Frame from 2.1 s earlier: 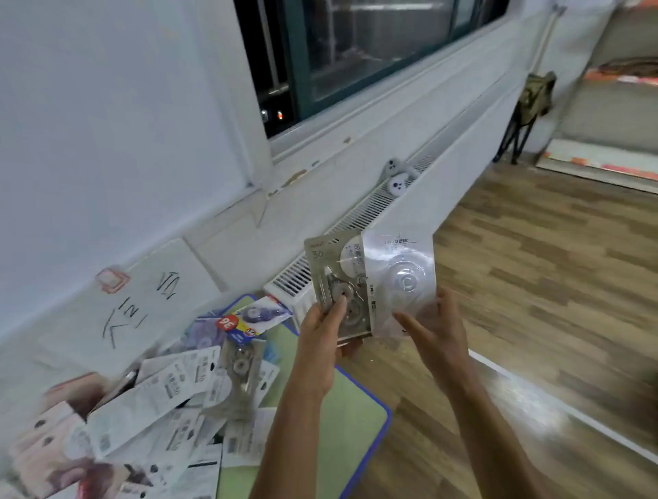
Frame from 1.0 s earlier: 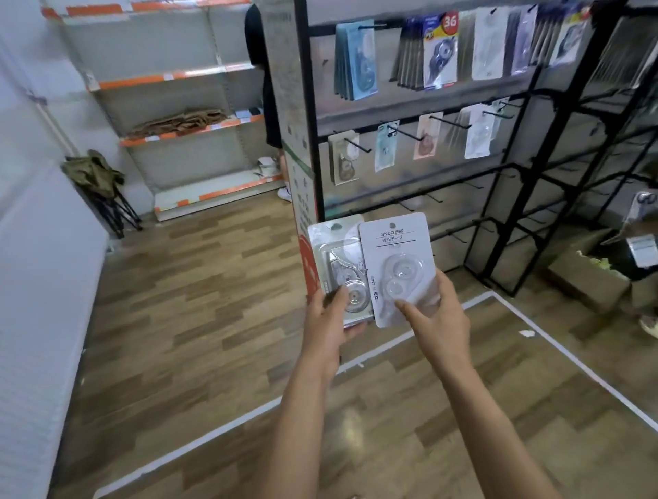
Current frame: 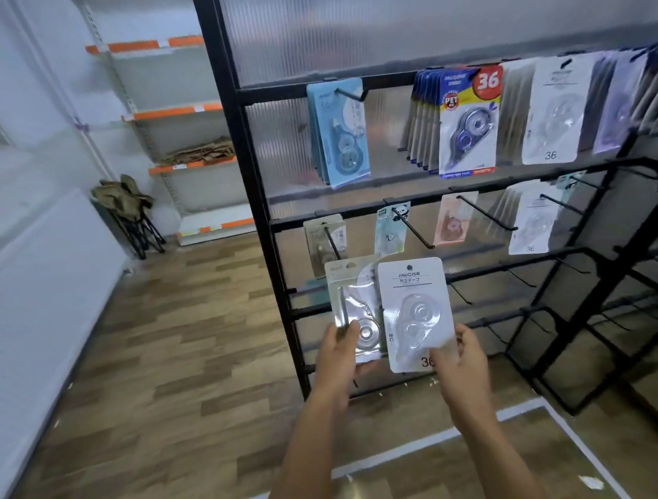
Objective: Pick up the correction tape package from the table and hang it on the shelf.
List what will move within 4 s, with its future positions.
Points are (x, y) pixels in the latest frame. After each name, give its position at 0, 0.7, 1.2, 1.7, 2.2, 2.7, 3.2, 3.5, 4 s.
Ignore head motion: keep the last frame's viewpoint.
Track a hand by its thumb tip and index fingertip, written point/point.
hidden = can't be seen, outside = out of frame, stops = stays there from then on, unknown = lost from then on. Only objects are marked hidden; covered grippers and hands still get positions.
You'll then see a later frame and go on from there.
beige correction tape package: (355, 309) (341, 276) (331, 251) stops
white correction tape package: (416, 314) (394, 291) (422, 286) (511, 254) (608, 241) (605, 245) (554, 222) (552, 221) hidden
left hand: (357, 321)/(357, 320) (339, 287)/(335, 293) (346, 283)/(333, 300) (436, 232)/(424, 227) (576, 237)/(571, 215) (590, 248)/(589, 225) (552, 249)/(541, 225) (529, 272)/(515, 248) (408, 364)/(388, 342)
right hand: (429, 342)/(436, 331) (406, 320)/(415, 300) (434, 314)/(441, 297) (523, 278)/(526, 267) (609, 266)/(616, 256) (611, 266)/(611, 256) (557, 240)/(557, 243) (532, 277)/(536, 269) (419, 361)/(406, 347)

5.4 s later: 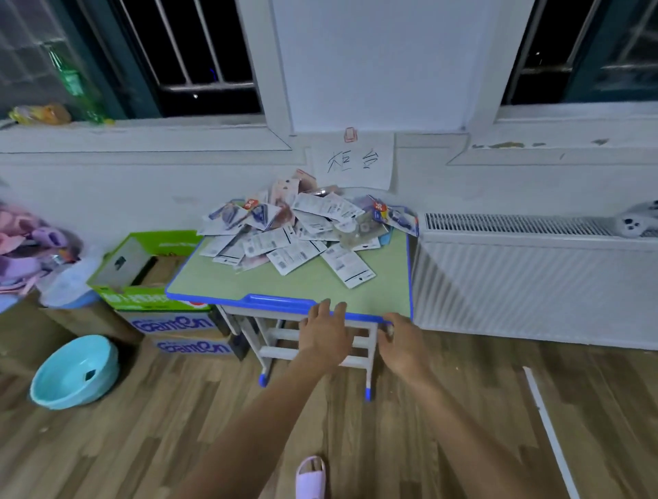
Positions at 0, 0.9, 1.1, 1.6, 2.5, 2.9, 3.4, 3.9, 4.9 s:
teal panda correction tape package: (269, 241) (269, 241) (275, 233) (336, 219) (634, 423) hidden hidden hidden hidden
teal panda correction tape package: (347, 265) (347, 265) (342, 266) (337, 265) outside hidden hidden hidden hidden
left hand: (349, 325)/(341, 300) (265, 259)/(271, 234) (260, 247)/(265, 233) (307, 227)/(316, 227) (614, 482)/(605, 457) unknown
right hand: (380, 329)/(383, 314) (331, 276)/(352, 259) (340, 272)/(344, 261) (330, 242)/(331, 245) (600, 486)/outside unknown

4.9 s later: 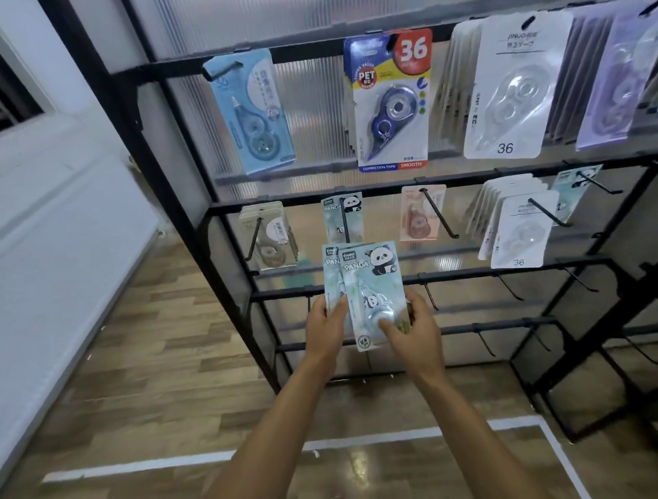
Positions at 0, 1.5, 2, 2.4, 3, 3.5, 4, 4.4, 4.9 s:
teal panda correction tape package: (374, 294) (347, 231) (342, 228) stops
left hand: (344, 296)/(347, 294) (324, 244)/(326, 244) (335, 298)/(333, 290) (236, 392)/(241, 385) outside unknown
right hand: (381, 320)/(393, 290) (351, 248)/(373, 230) (344, 308)/(357, 296) (247, 398)/(245, 398) outside unknown

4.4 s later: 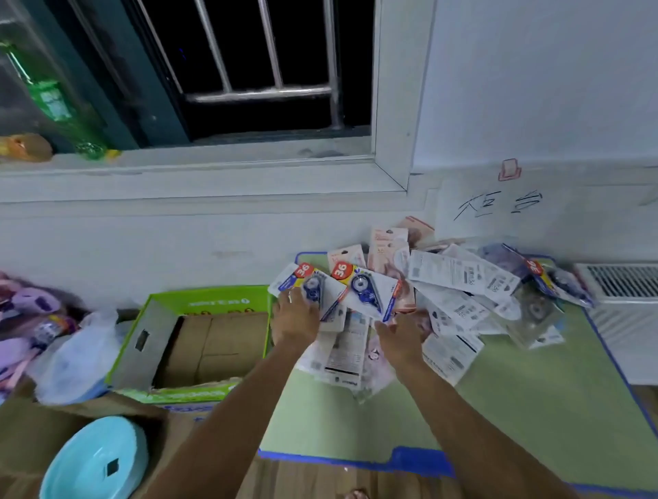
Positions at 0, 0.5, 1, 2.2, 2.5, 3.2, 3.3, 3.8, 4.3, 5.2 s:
blue and red 36 correction tape package: (308, 290) (315, 290) (363, 287) outside hidden hidden hidden hidden hidden hidden
blue and red 36 correction tape package: (365, 290) (363, 285) (409, 263) outside hidden hidden hidden hidden hidden hidden
left hand: (312, 302)/(294, 288) (329, 283)/(298, 266) (360, 272)/(339, 264) outside unknown
right hand: (376, 323)/(382, 327) (377, 309)/(376, 312) (429, 279)/(430, 274) outside unknown

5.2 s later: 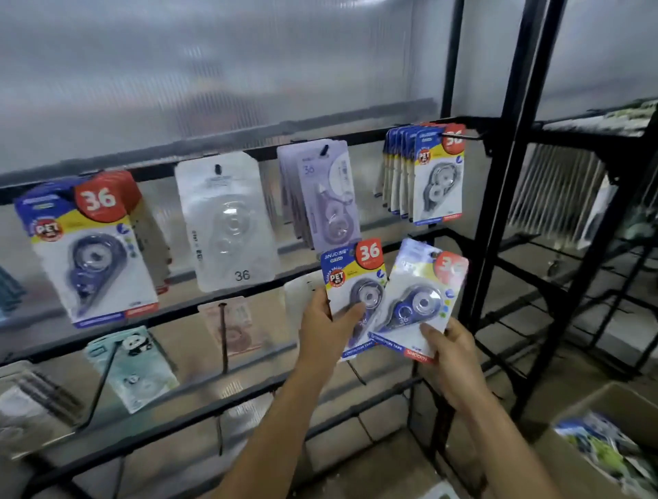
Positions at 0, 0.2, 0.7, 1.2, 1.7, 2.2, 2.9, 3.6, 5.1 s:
blue and red 36 correction tape package: (356, 296) (408, 283) (431, 275) (432, 256) (428, 245) (429, 242) hidden hidden hidden
blue and red 36 correction tape package: (418, 300) (450, 294) (460, 292) (446, 291) (455, 285) (444, 281) (426, 264) hidden hidden
left hand: (360, 306)/(351, 287) (399, 300)/(391, 276) (422, 293)/(416, 278) (419, 269)/(413, 263) (454, 279)/(439, 266) (441, 274)/(431, 270) (411, 320)/(390, 315) outside unknown
right hand: (419, 327)/(414, 311) (452, 311)/(449, 293) (464, 297)/(463, 286) (454, 294)/(448, 283) (436, 275)/(436, 283) (440, 291)/(436, 300) (417, 324)/(414, 335) outside unknown

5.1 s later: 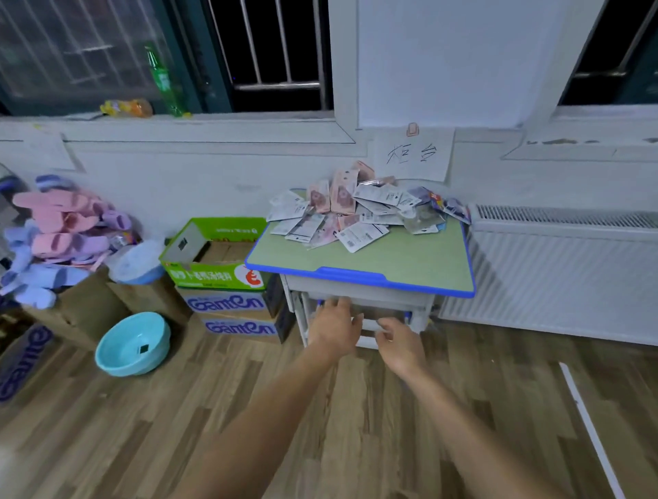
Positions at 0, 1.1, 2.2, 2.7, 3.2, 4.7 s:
36 package with grey correction tape: (288, 200) (288, 200) (295, 194) (339, 197) (416, 283) hidden
purple correction tape package: (285, 211) (285, 211) (304, 210) (352, 205) (439, 328) hidden
left hand: (359, 314)/(347, 306) (274, 205)/(288, 187) (289, 184)/(292, 187) (332, 188)/(334, 194) (409, 271)/(408, 275) unknown
right hand: (376, 331)/(376, 320) (281, 201)/(288, 196) (313, 194)/(321, 192) (353, 207)/(362, 193) (423, 341)/(440, 315) unknown

